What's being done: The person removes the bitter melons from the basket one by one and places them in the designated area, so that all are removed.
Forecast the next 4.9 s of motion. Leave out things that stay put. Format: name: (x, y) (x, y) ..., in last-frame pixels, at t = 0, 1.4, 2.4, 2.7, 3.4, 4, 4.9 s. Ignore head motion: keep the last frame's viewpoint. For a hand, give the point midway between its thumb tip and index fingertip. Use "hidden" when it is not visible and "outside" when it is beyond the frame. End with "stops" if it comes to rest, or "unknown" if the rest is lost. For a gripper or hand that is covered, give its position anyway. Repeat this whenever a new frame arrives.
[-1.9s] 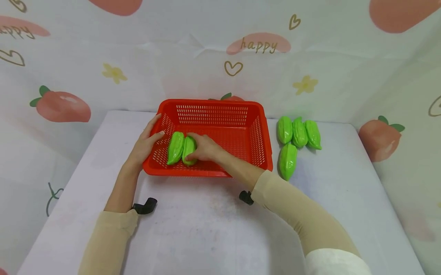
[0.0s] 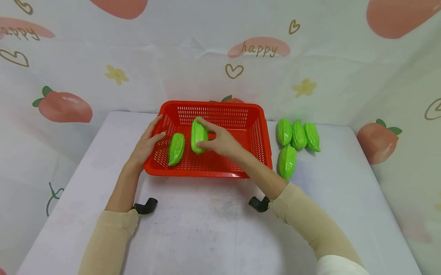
green bitter melon: (199, 136) (228, 134) (259, 133) (267, 135) (285, 142) (302, 152) (306, 166)
right hand: (193, 131) (224, 133) (258, 133) (268, 135) (288, 141) (303, 152) (308, 164)

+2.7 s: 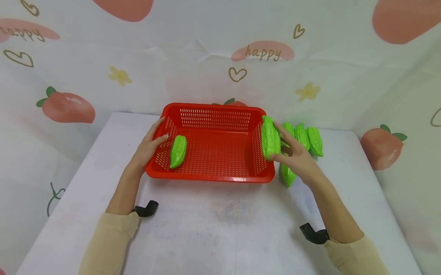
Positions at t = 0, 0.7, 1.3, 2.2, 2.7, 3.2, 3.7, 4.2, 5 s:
green bitter melon: (270, 139) (288, 146) (305, 157) (309, 170) stops
right hand: (271, 139) (291, 145) (306, 156) (311, 168) (309, 170) (308, 171) (309, 171) (312, 168) (307, 155)

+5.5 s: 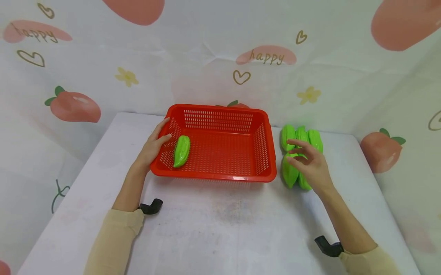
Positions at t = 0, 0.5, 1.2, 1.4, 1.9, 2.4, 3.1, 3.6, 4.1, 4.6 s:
right hand: (288, 151) (271, 147) (241, 142) (231, 143) (211, 141) (197, 140) (183, 141) (179, 142) (176, 143) (172, 145)

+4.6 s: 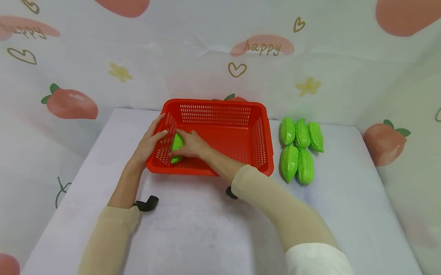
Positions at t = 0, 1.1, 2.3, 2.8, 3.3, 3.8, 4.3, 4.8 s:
green bitter melon: (177, 147) (180, 144) (197, 136) (206, 134) (218, 132) (230, 130) (245, 130) (258, 133)
right hand: (168, 142) (173, 139) (190, 129) (200, 128) (213, 124) (225, 122) (241, 120) (256, 123)

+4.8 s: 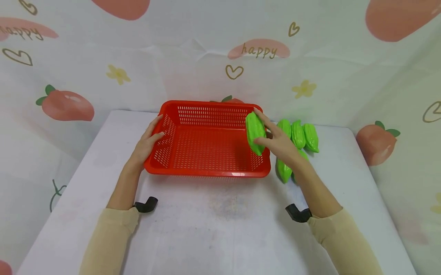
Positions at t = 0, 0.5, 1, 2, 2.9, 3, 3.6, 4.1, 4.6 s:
green bitter melon: (256, 134) (274, 137) (286, 144) (310, 157) (321, 164) (320, 165) (319, 168) (318, 169) (315, 169)
right hand: (253, 124) (272, 127) (283, 135) (309, 148) (321, 155) (321, 156) (319, 161) (316, 162) (315, 162)

